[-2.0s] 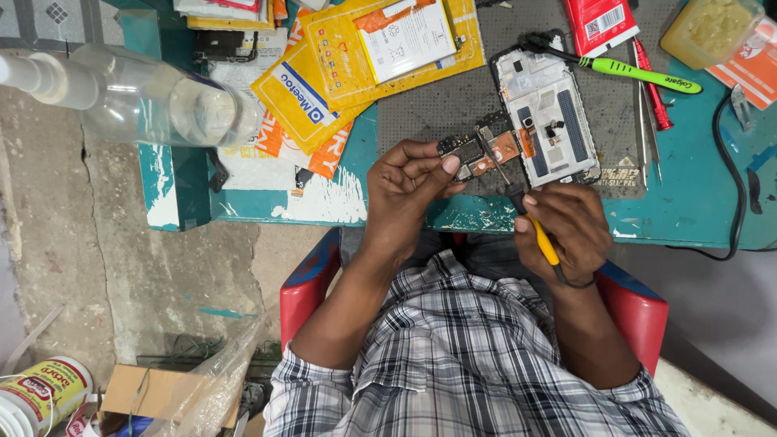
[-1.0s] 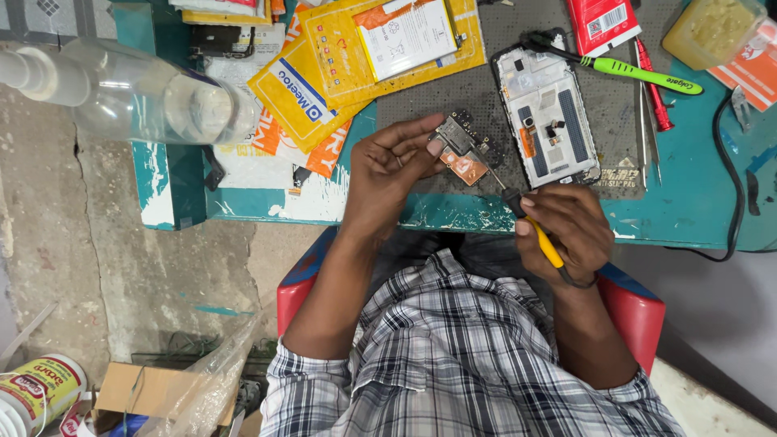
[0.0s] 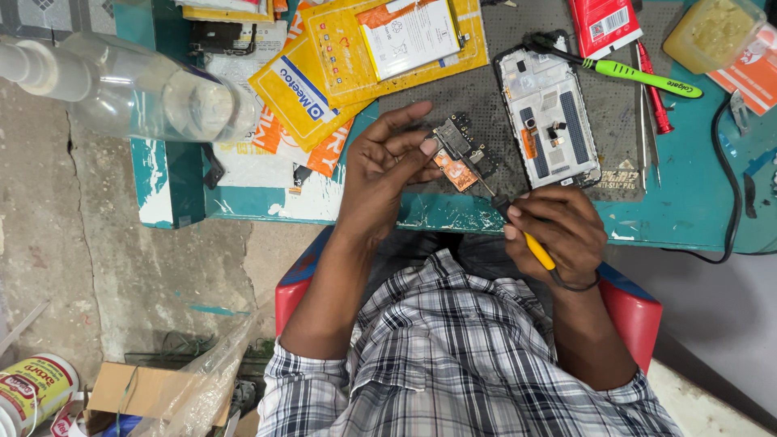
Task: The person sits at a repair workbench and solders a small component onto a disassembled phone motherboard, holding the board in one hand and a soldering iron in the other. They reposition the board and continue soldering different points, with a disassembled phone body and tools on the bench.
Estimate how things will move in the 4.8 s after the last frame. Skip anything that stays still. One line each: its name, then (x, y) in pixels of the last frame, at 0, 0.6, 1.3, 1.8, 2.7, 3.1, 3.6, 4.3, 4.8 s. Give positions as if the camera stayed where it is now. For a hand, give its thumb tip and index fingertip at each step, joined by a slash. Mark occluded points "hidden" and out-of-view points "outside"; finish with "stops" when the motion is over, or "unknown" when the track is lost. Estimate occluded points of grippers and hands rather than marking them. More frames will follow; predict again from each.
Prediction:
phone motherboard: (460, 153) (460, 152) (460, 153) (461, 151) (462, 151) (433, 134) (410, 123) (402, 117) (400, 122)
yellow-handled soldering iron: (524, 234) (524, 233) (529, 232) (535, 229) (534, 230) (560, 223) (546, 208) (542, 206) (542, 202)
left hand: (431, 145)/(426, 107) (430, 144)/(424, 106) (432, 149)/(423, 106) (431, 148)/(423, 105) (433, 148)/(425, 105) (408, 126)/(407, 99) (426, 130)/(404, 86) (426, 147)/(406, 78) (404, 114)/(417, 95)
right hand: (505, 220)/(510, 212) (504, 217)/(510, 212) (514, 214)/(520, 207) (522, 210)/(526, 201) (520, 212)/(526, 200) (552, 224)/(562, 197) (539, 206)/(549, 186) (531, 203)/(543, 185) (534, 198)/(545, 180)

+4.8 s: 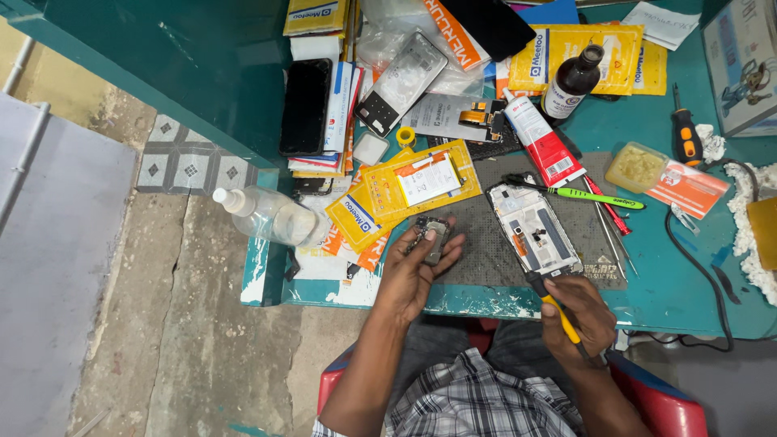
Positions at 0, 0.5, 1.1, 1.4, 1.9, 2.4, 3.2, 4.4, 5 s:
phone motherboard: (429, 239) (430, 245) (465, 251) stops
yellow-handled soldering iron: (550, 301) (552, 304) (547, 310) (548, 313) (553, 319) (525, 317) (522, 317) (520, 318) (528, 316)
left hand: (431, 233)/(441, 221) (433, 242)/(430, 233) (467, 271)/(460, 239) (467, 270)/(458, 250) (459, 261)/(452, 248) (453, 260)/(448, 250) stops
right hand: (542, 297)/(549, 282) (543, 300)/(550, 284) (533, 306)/(545, 292) (534, 307)/(545, 295) (540, 314)/(549, 299) (513, 309)/(516, 295) (511, 309)/(513, 300) (508, 313)/(509, 300) (516, 306)/(518, 292)

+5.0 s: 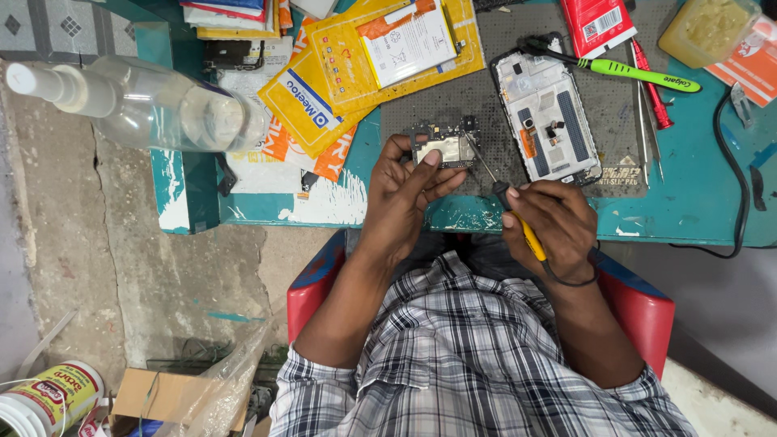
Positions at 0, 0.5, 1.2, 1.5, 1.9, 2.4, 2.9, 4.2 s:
phone motherboard: (444, 143) (444, 142) (444, 141) (440, 150) (445, 146) (451, 143) (470, 148) (473, 170)
yellow-handled soldering iron: (518, 218) (520, 218) (512, 220) (556, 230) (565, 224) (553, 209) (551, 214) (541, 218)
left hand: (435, 155)/(426, 143) (434, 154)/(425, 145) (435, 154)/(426, 143) (448, 158)/(429, 139) (458, 171)/(436, 146) (460, 157)/(441, 130) (456, 171)/(452, 139) (451, 190)/(451, 169)
right hand: (505, 207)/(511, 192) (507, 204)/(510, 190) (495, 212)/(501, 195) (544, 226)/(555, 202) (557, 223)/(568, 197) (546, 204)/(556, 184) (538, 213)/(550, 193) (524, 208)/(534, 194)

